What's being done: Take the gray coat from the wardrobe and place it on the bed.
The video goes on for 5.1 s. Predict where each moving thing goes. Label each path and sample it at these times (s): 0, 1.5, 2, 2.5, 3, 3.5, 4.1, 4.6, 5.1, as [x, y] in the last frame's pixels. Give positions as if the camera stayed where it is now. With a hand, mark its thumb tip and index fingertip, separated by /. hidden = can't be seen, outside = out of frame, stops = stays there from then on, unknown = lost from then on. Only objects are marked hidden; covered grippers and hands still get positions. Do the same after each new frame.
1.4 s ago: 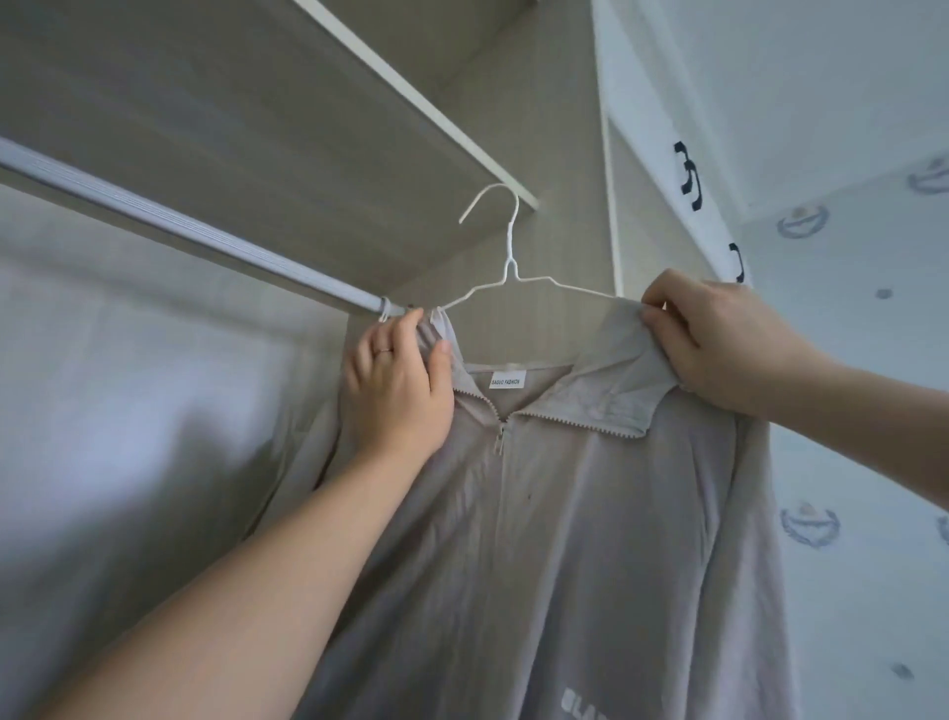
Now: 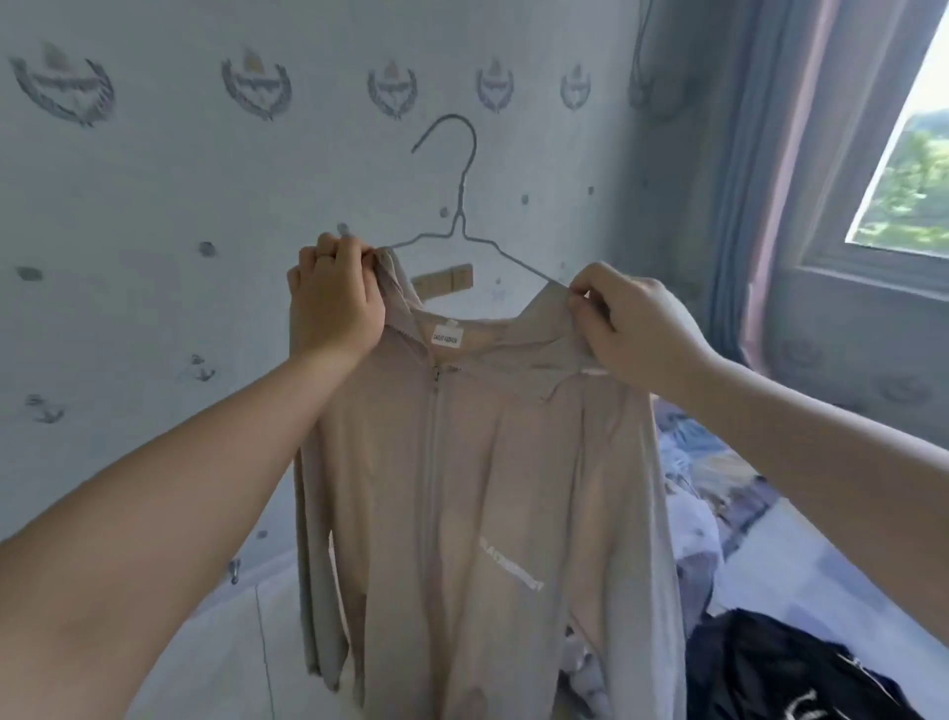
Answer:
gray zip-up coat on a hanger: [482, 520] [610, 495] [601, 535] stops
left hand: [356, 261]/[361, 262] [627, 380]/[625, 385] [627, 431]/[627, 433] [628, 456]/[630, 445] [624, 448]/[620, 434] [584, 442]/[570, 421] [468, 534]/[447, 500] [414, 667]/[380, 617] outside
right hand: [579, 294]/[576, 294] [717, 431]/[717, 438] [700, 485]/[697, 483] [674, 494]/[691, 495] [660, 459]/[676, 452] [619, 441]/[626, 424] [512, 522]/[518, 487] [465, 643]/[465, 583] outside

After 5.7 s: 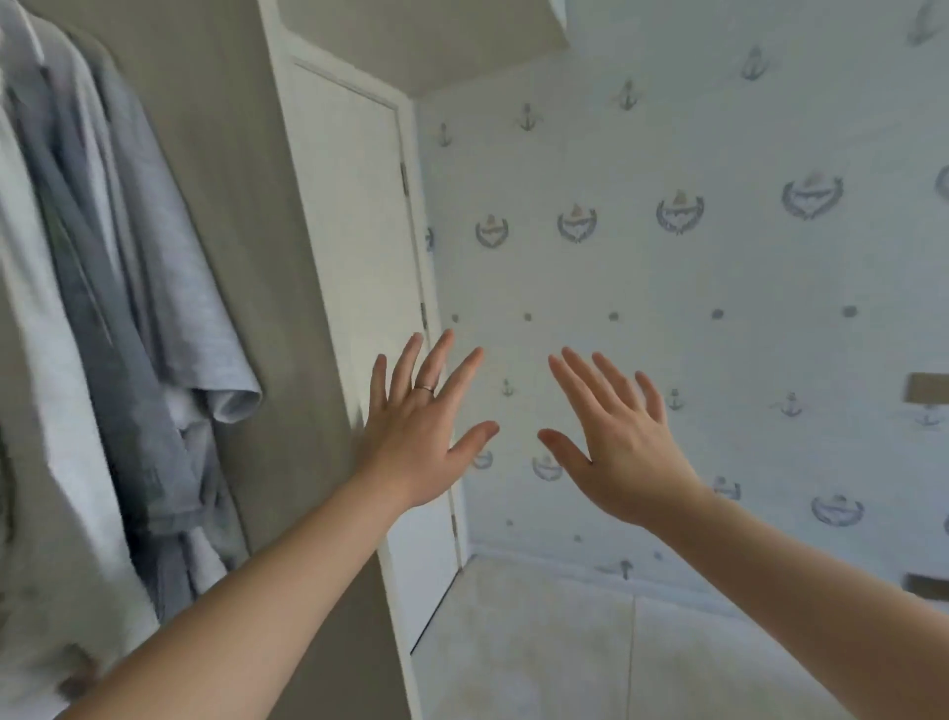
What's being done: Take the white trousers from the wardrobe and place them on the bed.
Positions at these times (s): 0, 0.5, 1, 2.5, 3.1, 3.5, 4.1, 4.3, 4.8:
white trousers on a hanger: [52, 490] [52, 490] [52, 490] outside [310, 141] [829, 196] outside outside hidden
left hand: [492, 416]/[475, 344] [243, 134]/[221, 29] outside outside outside outside outside outside unknown
right hand: [544, 426]/[556, 354] [261, 96]/outside outside outside outside outside unknown

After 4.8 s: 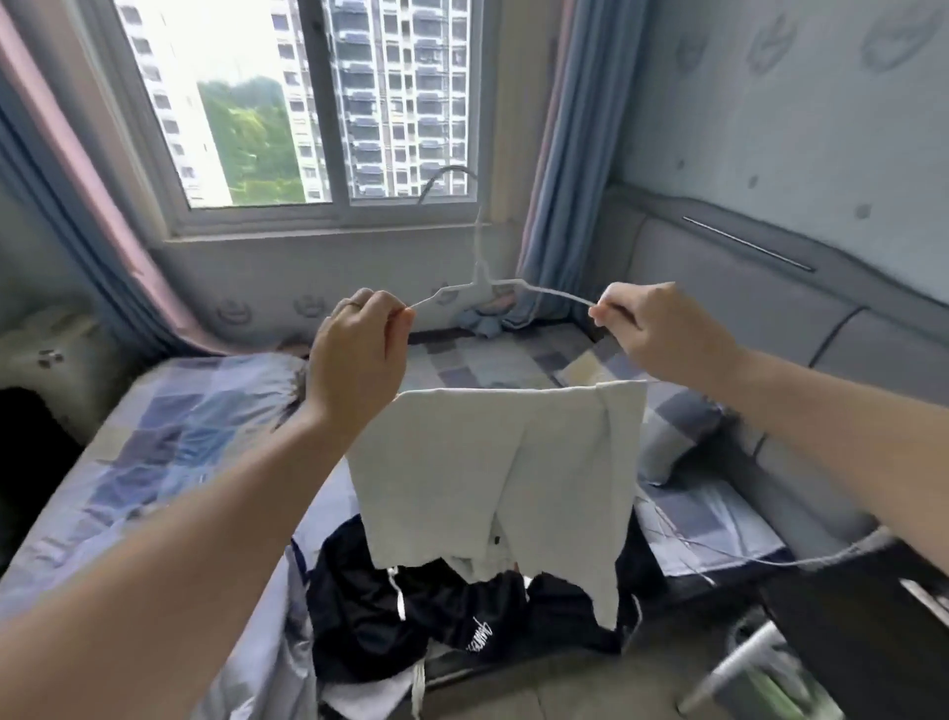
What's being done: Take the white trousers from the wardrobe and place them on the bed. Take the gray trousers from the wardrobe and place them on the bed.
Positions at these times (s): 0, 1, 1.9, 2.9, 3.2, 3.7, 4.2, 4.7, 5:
white trousers on a hanger: [504, 482] [605, 486] [578, 537] [591, 529] [591, 529] [591, 529] [591, 529] hidden hidden
left hand: [399, 309]/[395, 325] [561, 389]/[559, 397] [550, 433]/[547, 438] [574, 450]/[562, 433] [585, 445]/[580, 424] [723, 535]/[735, 502] outside unknown
right hand: [594, 308]/[608, 327] [645, 389]/[653, 399] [611, 443]/[610, 443] [623, 455]/[632, 447] [631, 465]/[648, 459] [764, 572]/[805, 575] outside unknown

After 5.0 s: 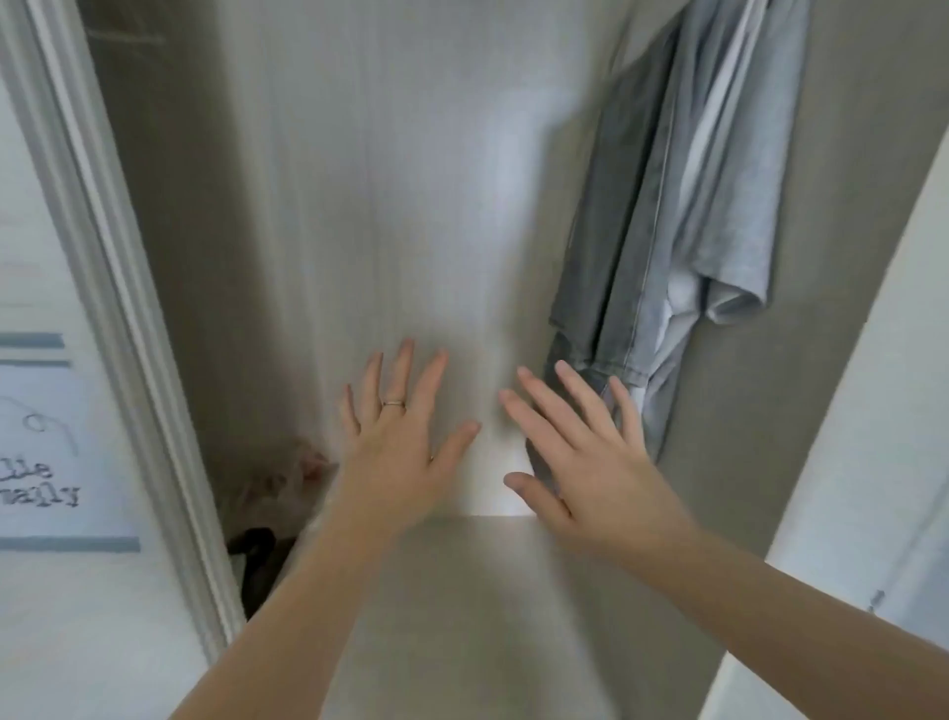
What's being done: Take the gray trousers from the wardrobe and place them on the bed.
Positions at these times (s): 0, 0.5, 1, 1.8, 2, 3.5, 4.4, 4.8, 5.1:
gray denim trousers on a hanger: [623, 238] [623, 238] [653, 186] [646, 186] [663, 176] hidden hidden hidden hidden
left hand: [471, 421]/[439, 352] [564, 172]/[551, 116] [666, 47]/[649, 19] [651, 59]/[645, 40] [659, 46]/[650, 22] unknown
right hand: [508, 471]/[509, 398] [561, 114]/[581, 38] outside outside outside unknown

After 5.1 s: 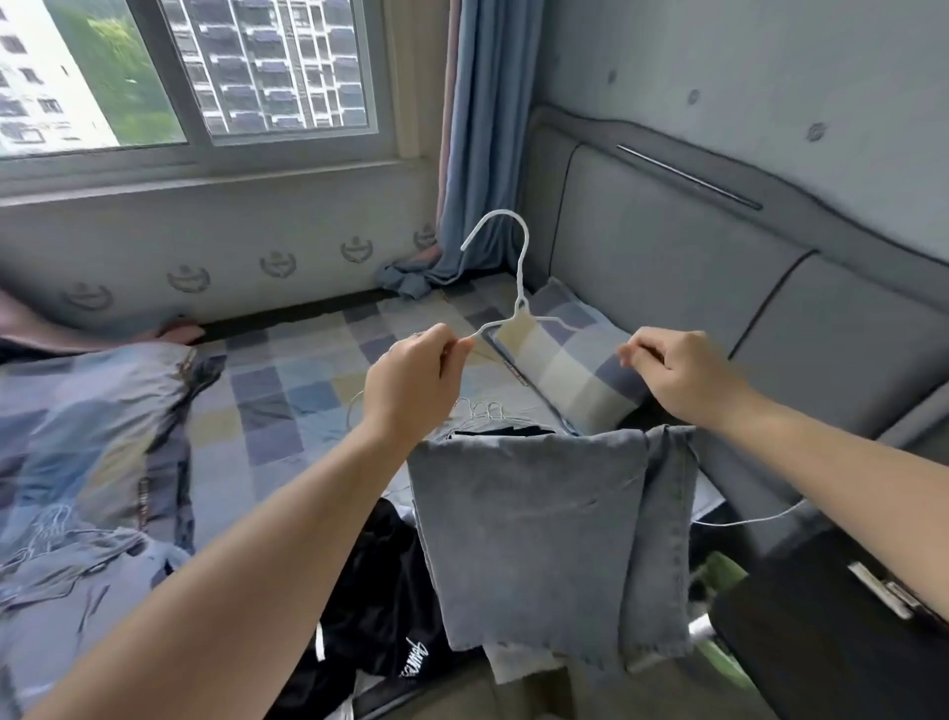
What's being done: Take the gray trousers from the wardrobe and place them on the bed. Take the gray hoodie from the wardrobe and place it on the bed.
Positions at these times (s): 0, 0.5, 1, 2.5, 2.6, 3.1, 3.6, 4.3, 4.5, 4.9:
gray denim trousers on a hanger: [549, 542] [562, 477] [539, 504] [526, 508] [526, 508] [526, 508] [526, 508] hidden hidden hidden
left hand: [462, 337]/[442, 365] [499, 380]/[491, 397] [502, 418]/[496, 428] [504, 438]/[495, 421] [502, 438]/[495, 417] [548, 487]/[554, 447] outside unknown
right hand: [624, 347]/[638, 371] [590, 377]/[600, 391] [567, 421]/[568, 429] [551, 449]/[563, 426] [550, 451]/[566, 425] [599, 514]/[635, 483] outside unknown

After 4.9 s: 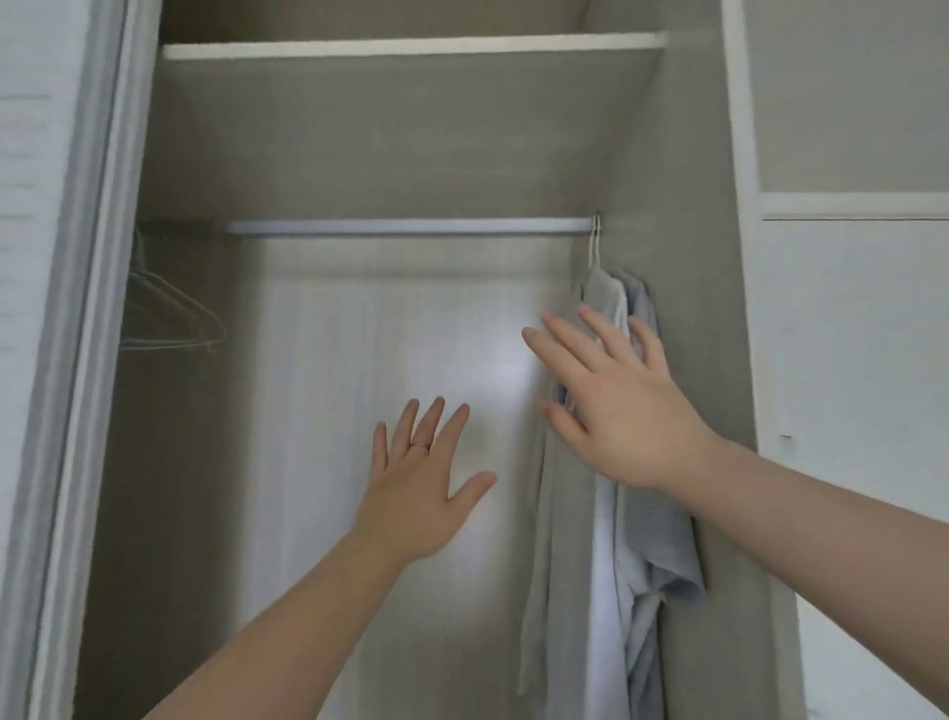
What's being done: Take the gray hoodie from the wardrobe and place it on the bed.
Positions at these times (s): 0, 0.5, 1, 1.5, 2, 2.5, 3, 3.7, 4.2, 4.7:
gray hoodie with blue letters on a hanger: [575, 505] [575, 505] [614, 418] [622, 415] [610, 393] [698, 394] hidden hidden hidden hidden
left hand: [489, 465]/[463, 399] [546, 369]/[530, 331] [575, 355]/[568, 335] [581, 356]/[570, 339] [569, 323]/[540, 299] [576, 235]/[574, 220] outside unknown
right hand: [547, 402]/[537, 338] [575, 299]/[579, 263] [604, 280]/[604, 278] [595, 267]/[592, 269] [594, 231]/[602, 230] [652, 135]/[678, 131] unknown

